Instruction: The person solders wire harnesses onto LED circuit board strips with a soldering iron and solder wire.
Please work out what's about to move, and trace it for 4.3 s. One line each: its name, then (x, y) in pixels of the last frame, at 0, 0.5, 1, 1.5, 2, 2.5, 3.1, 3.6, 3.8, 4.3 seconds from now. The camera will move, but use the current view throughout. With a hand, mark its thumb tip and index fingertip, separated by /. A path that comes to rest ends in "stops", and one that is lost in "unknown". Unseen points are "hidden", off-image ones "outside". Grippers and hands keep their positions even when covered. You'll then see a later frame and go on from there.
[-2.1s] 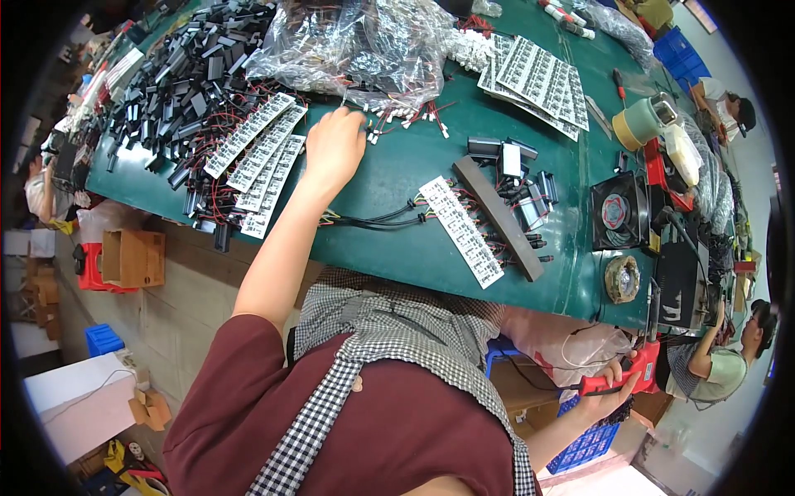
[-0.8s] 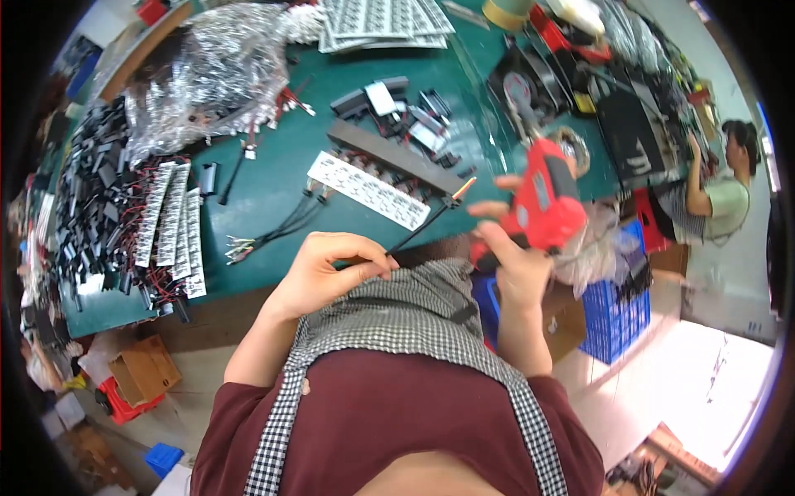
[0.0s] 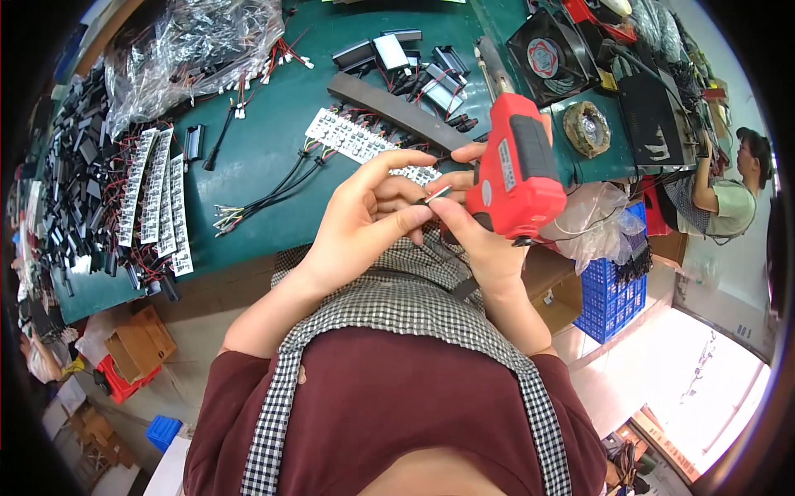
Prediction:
red soldering gun: (515, 155) (503, 149) (500, 147) (485, 141) (501, 197) (477, 211) (477, 219) (474, 217) (489, 224) (493, 224)
black wire harness with colored leads: (412, 207) (393, 210) (387, 207) (376, 214) (271, 205) (281, 206) stops
left hand: (427, 215)/(431, 159) (420, 205)/(409, 195) (417, 191)/(407, 188) (401, 203)/(398, 200) (335, 178)/(335, 164) (342, 181)/(340, 167) stops
right hand: (437, 198)/(534, 121) (433, 192)/(520, 117) (431, 190)/(514, 119) (419, 184)/(440, 145) (491, 245)/(473, 194) (462, 257)/(449, 221) (450, 249)/(459, 240) (451, 252)/(454, 231) (454, 267)/(462, 222) (472, 263)/(468, 223)

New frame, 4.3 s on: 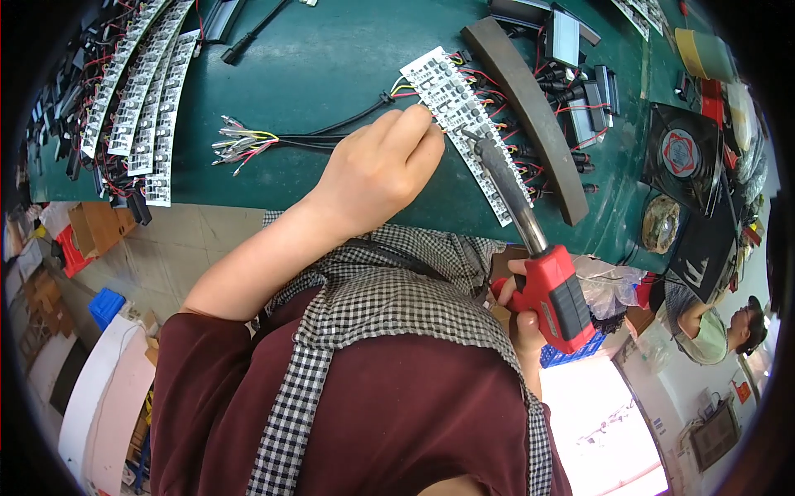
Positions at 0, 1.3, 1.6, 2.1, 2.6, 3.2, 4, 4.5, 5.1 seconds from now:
red soldering gun: (551, 283) (536, 269) (531, 270) (542, 274) (536, 273) (544, 278) (532, 272) (543, 283) (527, 270)
right hand: (517, 319)/(522, 257) (504, 298)/(502, 267) (490, 298)/(506, 262) (513, 307)/(501, 264) (494, 306)/(505, 260) (518, 315)/(509, 256) (497, 302)/(502, 271) (505, 314)/(507, 258) (475, 297)/(511, 250)

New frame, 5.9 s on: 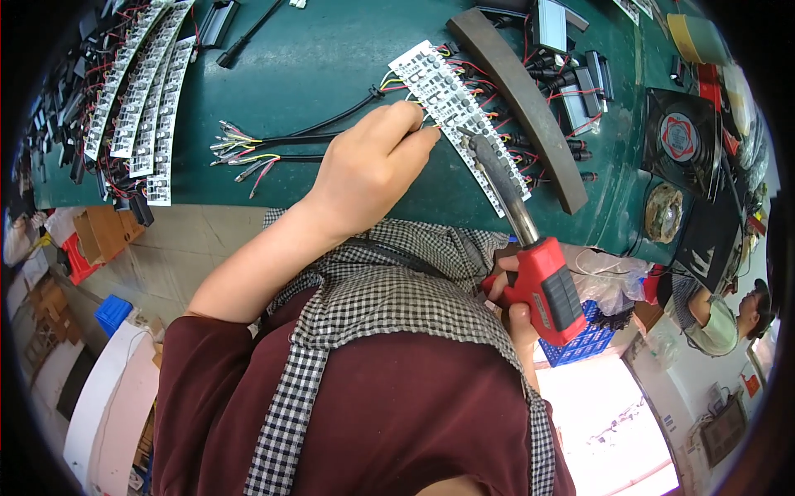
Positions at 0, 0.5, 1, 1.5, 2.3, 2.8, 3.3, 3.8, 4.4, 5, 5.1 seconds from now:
red soldering gun: (544, 277) (544, 273) (531, 266) (527, 268) (554, 283) (559, 282) (562, 287) (562, 288) (565, 295) (583, 237) (583, 234)
black wire harness with colored leads: (316, 159) (327, 155) (326, 157) (327, 159) (321, 164) (351, 178) stops
black wire harness with colored leads: hidden hidden hidden hidden hidden hidden hidden hidden (290, 62) (467, 251) (470, 251)
left hand: (419, 141)/(432, 128) (419, 154)/(431, 135) (418, 146)/(432, 131) (419, 148)/(434, 131) (417, 146)/(432, 133) (421, 131)/(423, 117) outside (257, 70)/(239, 80) (330, 51)/(324, 37) (477, 260)/(480, 243) (479, 262)/(481, 243)
right hand: (516, 310)/(511, 253) (506, 306)/(521, 245) (494, 295)/(503, 255) (481, 291)/(506, 249) (528, 312)/(525, 257) (532, 312)/(534, 258) (532, 313)/(539, 262) (533, 316)/(536, 265) (533, 322)/(537, 270) (507, 252)/(542, 222) (508, 250)/(543, 220)

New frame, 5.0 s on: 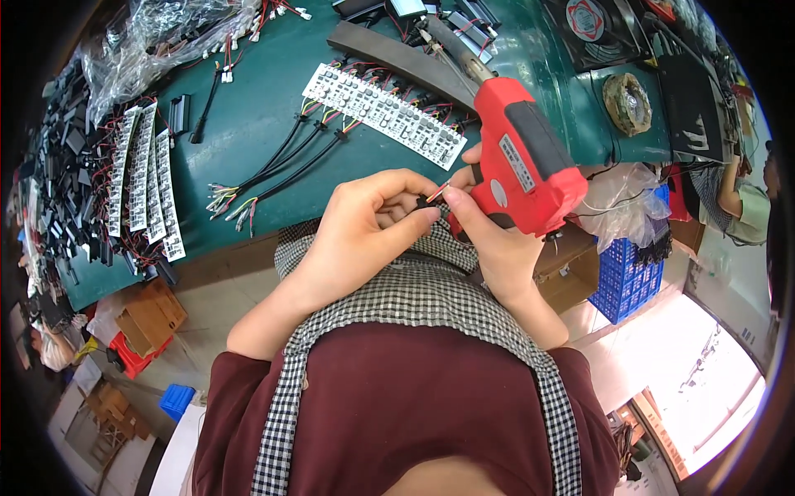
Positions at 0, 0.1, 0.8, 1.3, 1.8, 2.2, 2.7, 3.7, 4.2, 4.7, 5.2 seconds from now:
red soldering gun: (515, 146) (515, 144) (530, 161) (517, 204) (512, 204) (513, 211) (515, 205) (511, 206) (524, 208) (522, 212) (516, 215)
black wire harness with colored leads: (416, 208) (420, 207) (306, 182) (286, 193) (287, 195) (287, 195) (288, 194) (287, 194) (288, 193) (292, 197) (294, 193)
left hand: (432, 214)/(431, 200) (436, 216)/(433, 199) (353, 180)/(362, 148) (366, 149)/(365, 137) (365, 154)/(365, 140) (366, 153)/(363, 140) (365, 153)/(365, 141) (362, 155)/(366, 137) (362, 154)/(366, 136) (367, 159)/(366, 136) (368, 155)/(372, 132)
right hand: (450, 193)/(469, 152) (452, 192)/(470, 151) (486, 205)/(488, 165) (492, 247)/(481, 210) (481, 250)/(480, 211) (478, 252)/(485, 202) (484, 247)/(481, 212) (479, 250)/(477, 219) (503, 255)/(492, 205) (496, 254)/(492, 206) (485, 253)/(484, 227)

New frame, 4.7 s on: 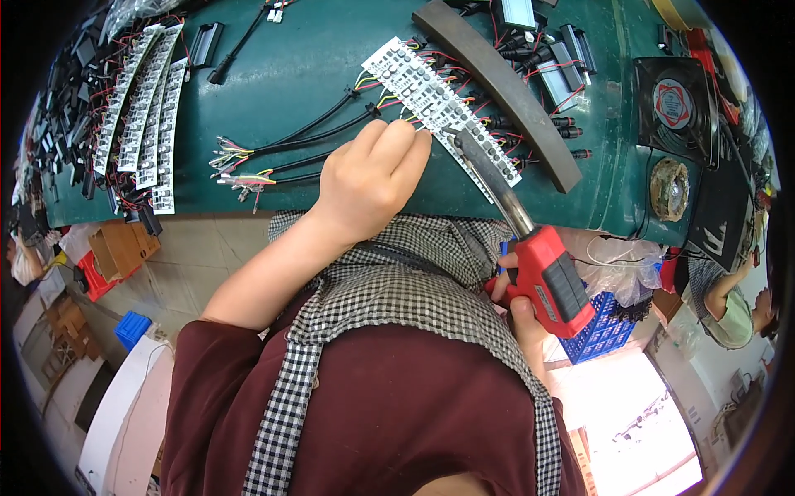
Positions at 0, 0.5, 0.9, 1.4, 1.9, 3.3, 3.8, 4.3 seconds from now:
red soldering gun: (547, 267) (536, 261) (531, 262) (533, 260) (550, 271) (529, 268) (540, 275) (538, 275)
left hand: (409, 159)/(417, 135) (410, 154)/(426, 133) (410, 155)/(425, 134) (410, 154)/(426, 133) (411, 155)/(424, 134) (416, 161)/(431, 138) stops
right hand: (510, 301)/(517, 246) (496, 291)/(499, 260) (500, 284)/(500, 251) (487, 287)/(499, 253) (505, 305)/(525, 245) (479, 295)/(512, 246) (492, 298)/(509, 261) (494, 301)/(503, 268)

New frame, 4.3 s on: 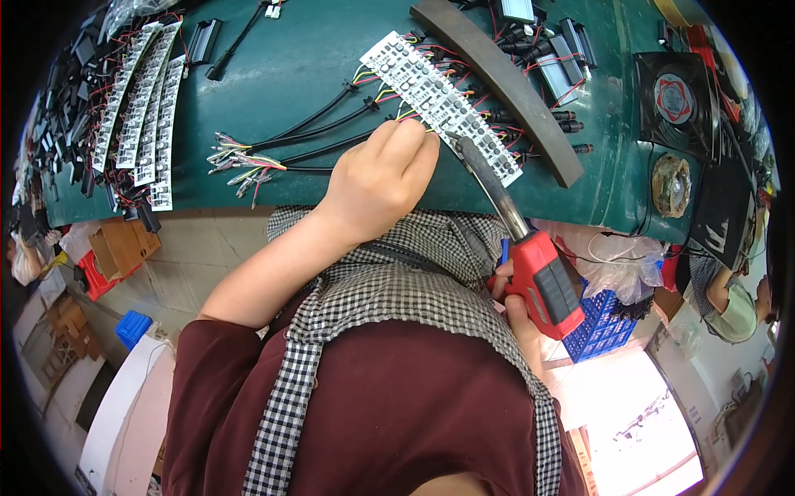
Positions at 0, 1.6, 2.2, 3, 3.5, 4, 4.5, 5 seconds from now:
red soldering gun: (539, 272) (562, 267) (562, 274) (569, 271) (577, 286) (584, 245) (576, 233) (575, 227)
black wire harness with colored leads: (324, 170) (347, 175) stops
black wire harness with colored leads: hidden hidden outside (299, 108) (235, 107) (458, 252) (437, 244) (428, 237)
left hand: (417, 155)/(433, 135) outside outside (276, 94)/(270, 73) (242, 131)/(254, 115) (474, 266)/(481, 248) (472, 251)/(473, 232) (468, 233)/(468, 227)
right hand: (495, 298)/(504, 265) (525, 296)/(535, 252) (528, 300)/(538, 257) (537, 299)/(543, 249) (535, 306)/(548, 258) (507, 258)/(546, 221) (500, 250)/(536, 218) (499, 248)/(535, 215)

